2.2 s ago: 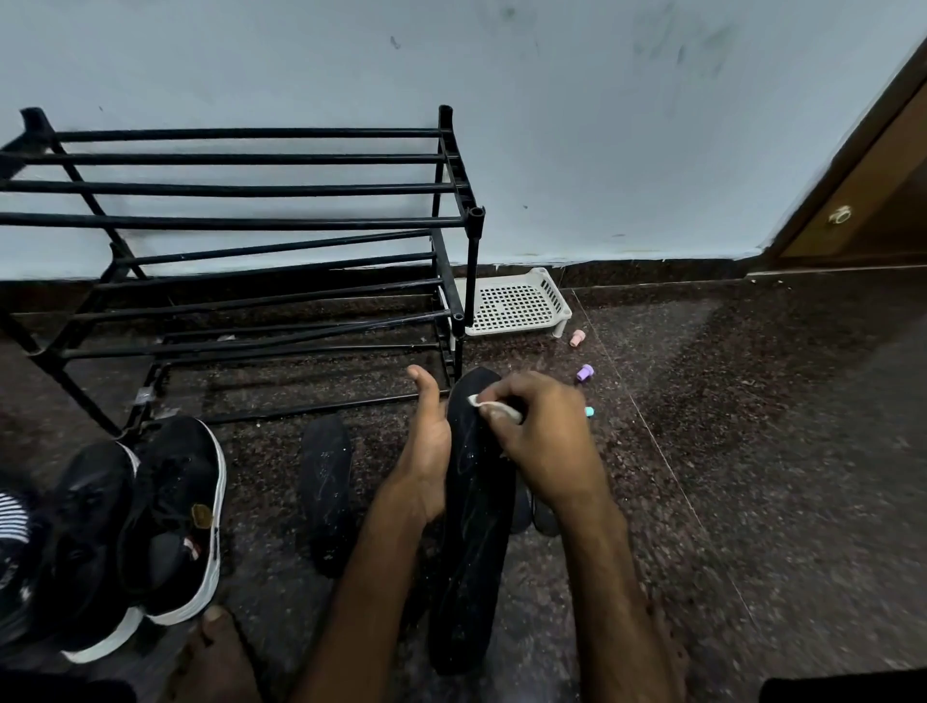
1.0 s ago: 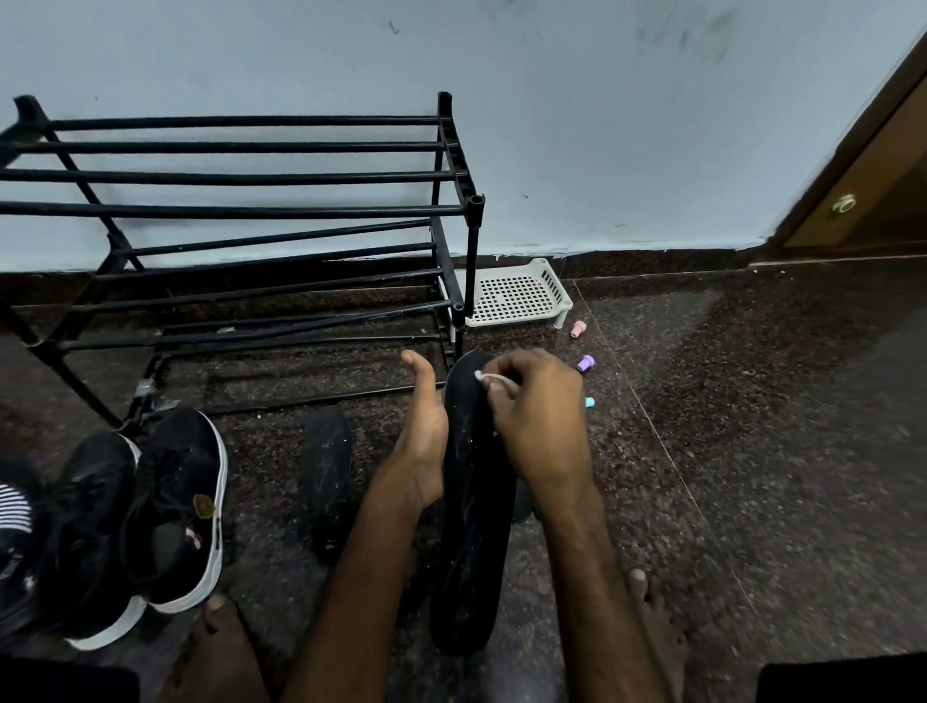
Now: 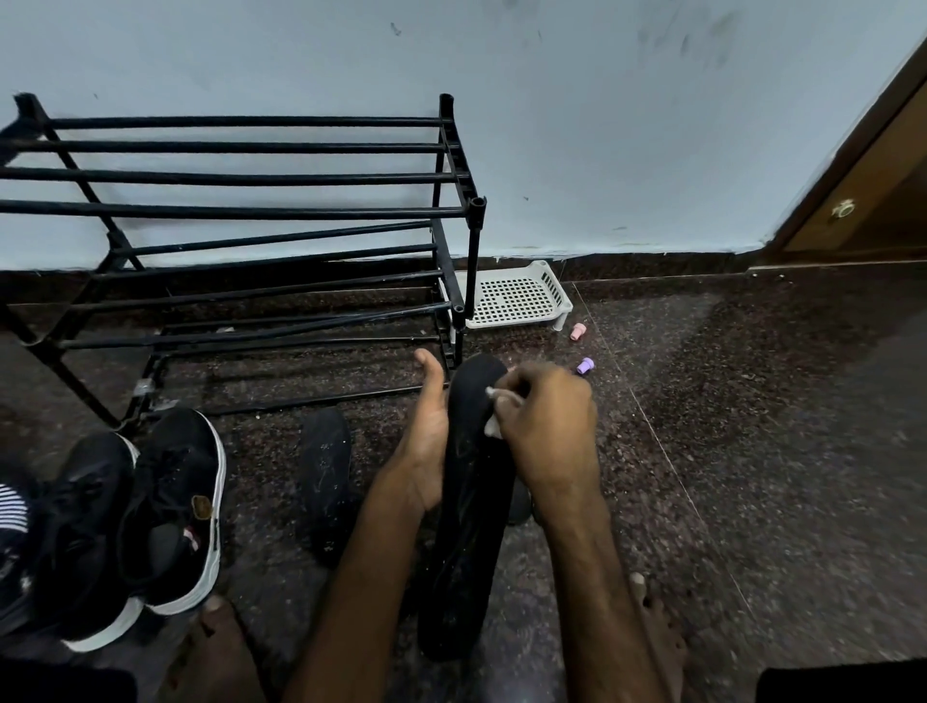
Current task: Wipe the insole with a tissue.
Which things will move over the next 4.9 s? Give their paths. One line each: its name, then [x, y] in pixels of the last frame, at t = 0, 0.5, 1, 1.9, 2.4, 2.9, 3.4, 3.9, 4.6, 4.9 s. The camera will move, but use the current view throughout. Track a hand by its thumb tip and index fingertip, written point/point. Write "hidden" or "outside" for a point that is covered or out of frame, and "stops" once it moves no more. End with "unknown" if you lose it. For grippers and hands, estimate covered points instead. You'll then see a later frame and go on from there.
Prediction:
black insole: [469, 504] [477, 507] [474, 514] [471, 520] [461, 509] [473, 513] [477, 511] [466, 503] [476, 469] [478, 470]
white tissue: [500, 399] [526, 376] [498, 379] [484, 389] [492, 405] [510, 382] [494, 381] [559, 370] [558, 366] [527, 361]
left hand: [429, 349]/[527, 385] [446, 354]/[544, 395] [447, 354]/[533, 401] [434, 349]/[518, 398] [427, 353]/[515, 403] [447, 355]/[532, 406] [440, 355]/[520, 407] [436, 358]/[526, 392] [451, 369]/[543, 426] [442, 367]/[537, 398]
right hand: [498, 394]/[496, 396] [526, 370]/[525, 366] [492, 375]/[487, 369] [482, 387]/[473, 380] [488, 404]/[481, 400] [510, 378]/[506, 372] [488, 379]/[484, 372] [558, 362]/[557, 350] [537, 356]/[543, 347] [520, 363]/[519, 342]

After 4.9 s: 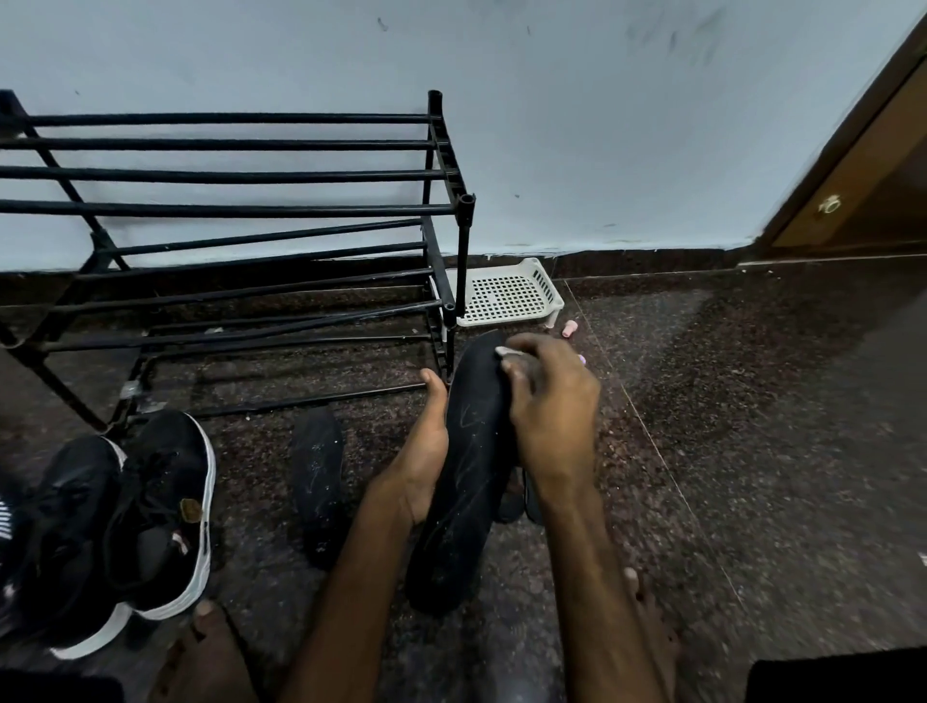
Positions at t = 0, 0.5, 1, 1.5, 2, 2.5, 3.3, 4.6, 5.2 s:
black insole: [469, 468] [470, 461] [460, 460] [458, 472] [463, 452] [455, 446] [468, 441] [469, 435] [465, 451]
white tissue: [517, 358] [547, 345] [523, 345] [464, 399] [485, 391] [453, 399] [513, 370] [532, 409] [469, 419]
left hand: [432, 365]/[528, 395] [450, 366]/[540, 419] [432, 361]/[525, 409] [411, 365]/[500, 402] [414, 360]/[506, 379] [399, 356]/[496, 373] [430, 353]/[513, 370] [428, 353]/[498, 378] [422, 366]/[510, 393]
right hand: [510, 360]/[509, 339] [553, 352]/[548, 328] [527, 355]/[518, 334] [464, 403]/[452, 394] [488, 393]/[477, 385] [451, 401]/[442, 391] [509, 372]/[503, 362] [531, 406]/[527, 395] [468, 417]/[460, 412]

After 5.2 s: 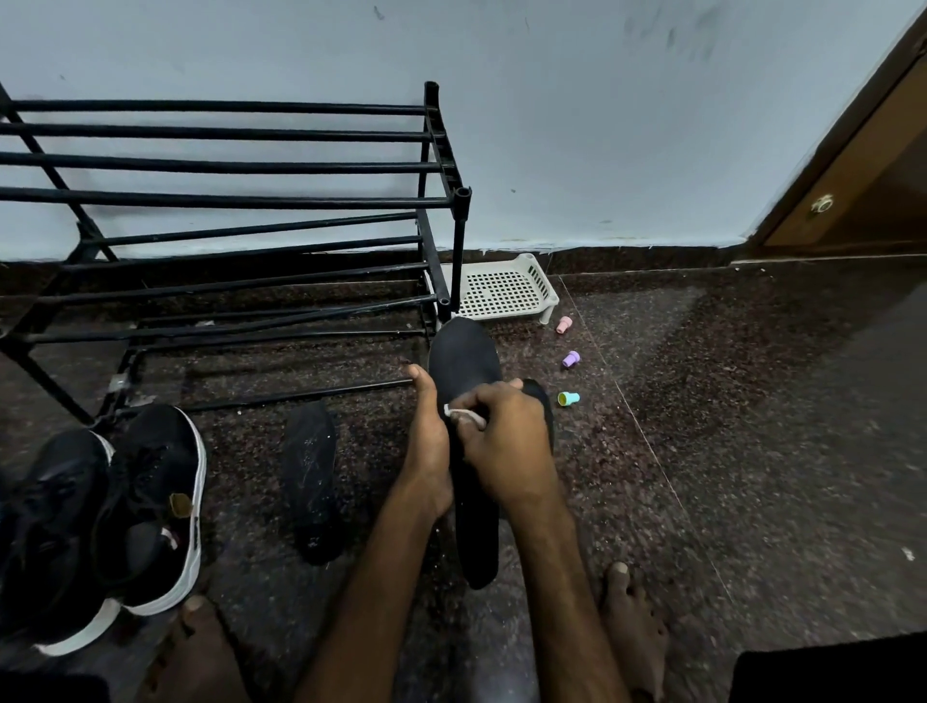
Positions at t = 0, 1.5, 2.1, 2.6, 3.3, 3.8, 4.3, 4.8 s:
black insole: [459, 446] [480, 446] [477, 446] [486, 456] [452, 452] [443, 433] [450, 403] [451, 398]
white tissue: [463, 415] [504, 388] [507, 410] [533, 344] [542, 404] [497, 429] [481, 390] [479, 413]
left hand: [416, 361]/[505, 389] [447, 361]/[522, 377] [442, 361]/[522, 382] [475, 362]/[536, 394] [394, 372]/[475, 376] [369, 369]/[456, 358] [399, 357]/[498, 360] [401, 359]/[506, 363]
right hand: [463, 412]/[454, 407] [497, 387]/[488, 379] [505, 414]/[496, 409] [534, 343]/[527, 334] [528, 395]/[533, 399] [473, 417]/[477, 419] [481, 391]/[473, 383] [471, 416]/[467, 411]

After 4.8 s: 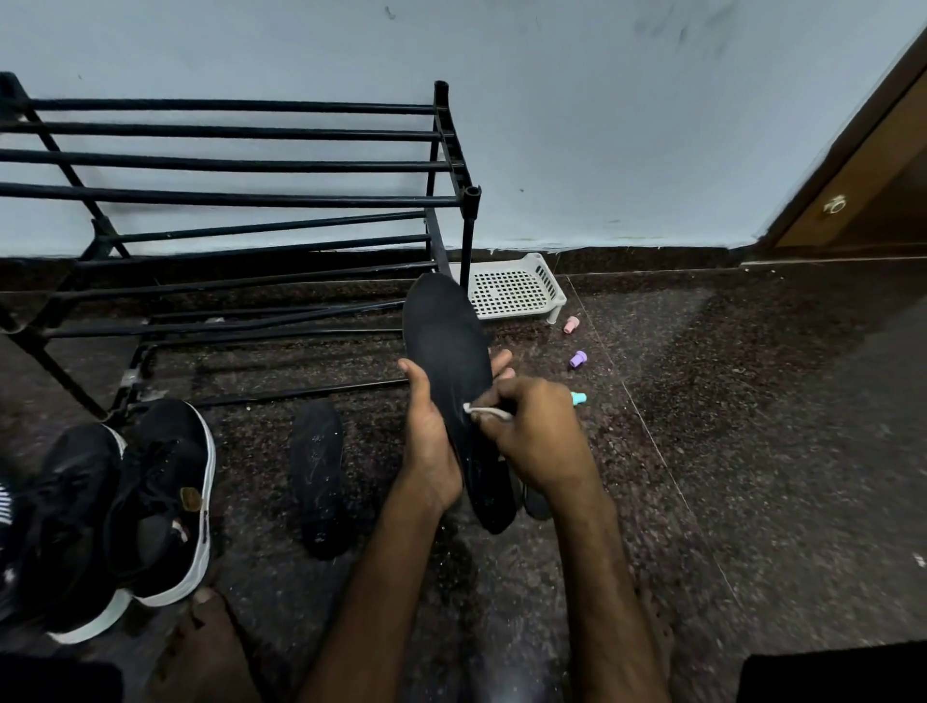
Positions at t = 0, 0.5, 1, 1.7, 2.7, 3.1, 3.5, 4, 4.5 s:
black insole: [459, 396] [475, 405] [464, 405] [470, 416] [497, 429] [508, 444] [507, 449] [494, 441] [494, 450]
white tissue: [487, 412] [508, 395] [470, 405] [473, 403] [535, 365] [562, 349] [571, 356] [565, 356] [557, 350]
left hand: [409, 356]/[514, 361] [424, 355]/[520, 363] [417, 356]/[516, 367] [440, 355]/[517, 377] [475, 369]/[541, 390] [496, 382]/[556, 409] [498, 381]/[558, 413] [487, 375]/[546, 403] [496, 380]/[549, 411]
right hand: [479, 414]/[475, 410] [501, 401]/[495, 397] [464, 407]/[456, 402] [465, 404]/[460, 399] [531, 364]/[526, 357] [560, 350]/[557, 338] [564, 355]/[563, 344] [555, 355]/[555, 349] [554, 348]/[551, 341]

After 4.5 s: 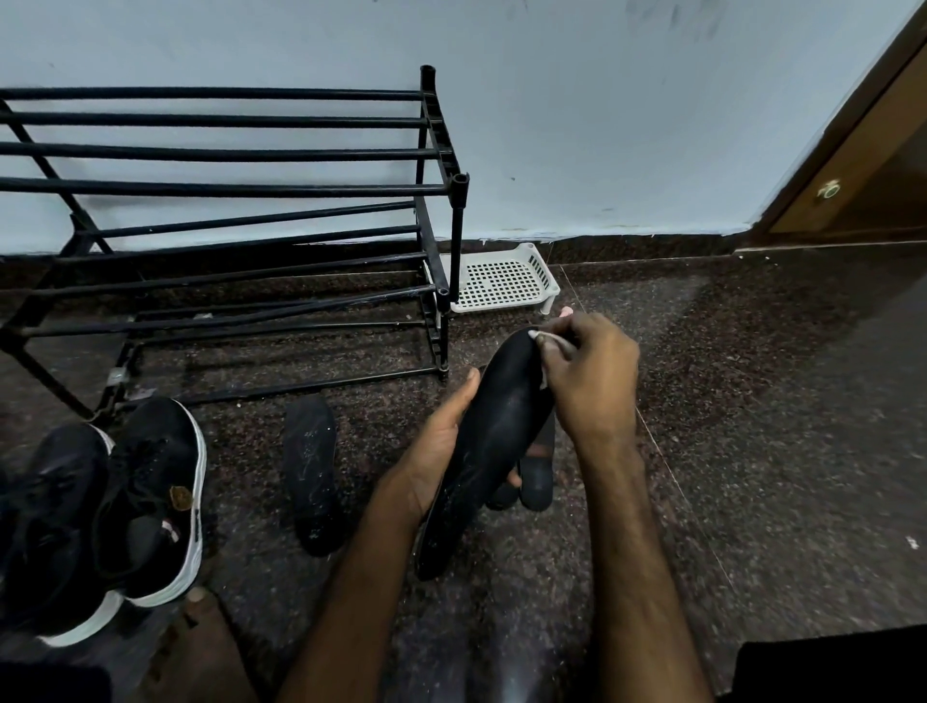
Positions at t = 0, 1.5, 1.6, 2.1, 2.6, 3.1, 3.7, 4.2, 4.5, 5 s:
black insole: [487, 444] [447, 386] [445, 377] [447, 368] [447, 371] [461, 376] [464, 381] [470, 372] [483, 386] [474, 377]
white tissue: [549, 341] [502, 392] [503, 386] [474, 394] [473, 413] [479, 389] [490, 393] [493, 378] [503, 366] [476, 399]
left hand: [487, 372]/[542, 403] [401, 350]/[475, 353] [403, 356]/[478, 355] [407, 352]/[497, 349] [405, 347]/[493, 346] [425, 350]/[509, 353] [420, 355]/[495, 354] [431, 348]/[500, 355] [451, 355]/[524, 371] [437, 353]/[510, 370]
right hand: [546, 338]/[542, 331] [478, 390]/[486, 388] [482, 382]/[488, 377] [464, 393]/[461, 386] [456, 408]/[459, 409] [473, 388]/[465, 387] [477, 394]/[479, 394] [479, 378]/[479, 375] [492, 363]/[493, 361] [462, 400]/[462, 397]

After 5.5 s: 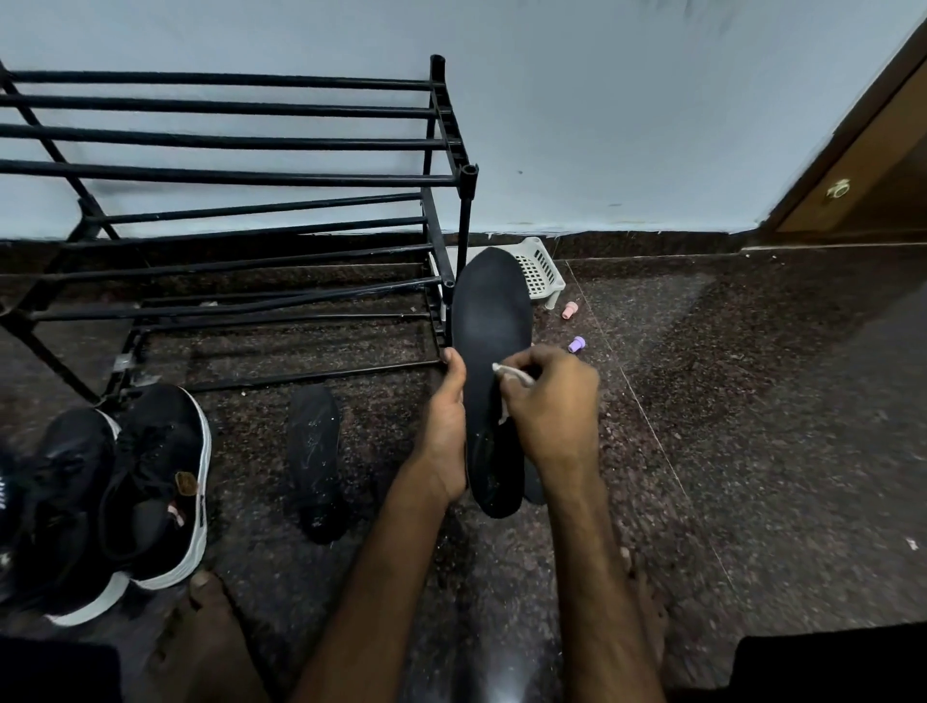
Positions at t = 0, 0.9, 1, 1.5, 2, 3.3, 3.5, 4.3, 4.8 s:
black insole: [488, 377] [485, 378] [485, 375] [490, 377] [488, 377] [442, 389] [435, 387] [430, 336] [423, 330]
white tissue: [511, 374] [493, 403] [493, 398] [534, 375] [505, 396] [539, 430] [507, 459] [497, 372] [485, 397]
left hand: [455, 351]/[529, 370] [454, 360]/[523, 376] [454, 359]/[525, 377] [448, 353]/[508, 369] [465, 358]/[508, 373] [402, 352]/[476, 354] [383, 352]/[457, 350] [419, 350]/[472, 342] [414, 349]/[458, 339]
right hand: [501, 371]/[502, 369] [478, 400]/[484, 401] [478, 396]/[485, 396] [525, 377]/[526, 375] [494, 393]/[496, 391] [529, 415]/[526, 405] [495, 428]/[493, 446] [491, 381]/[488, 353] [487, 401]/[473, 397]

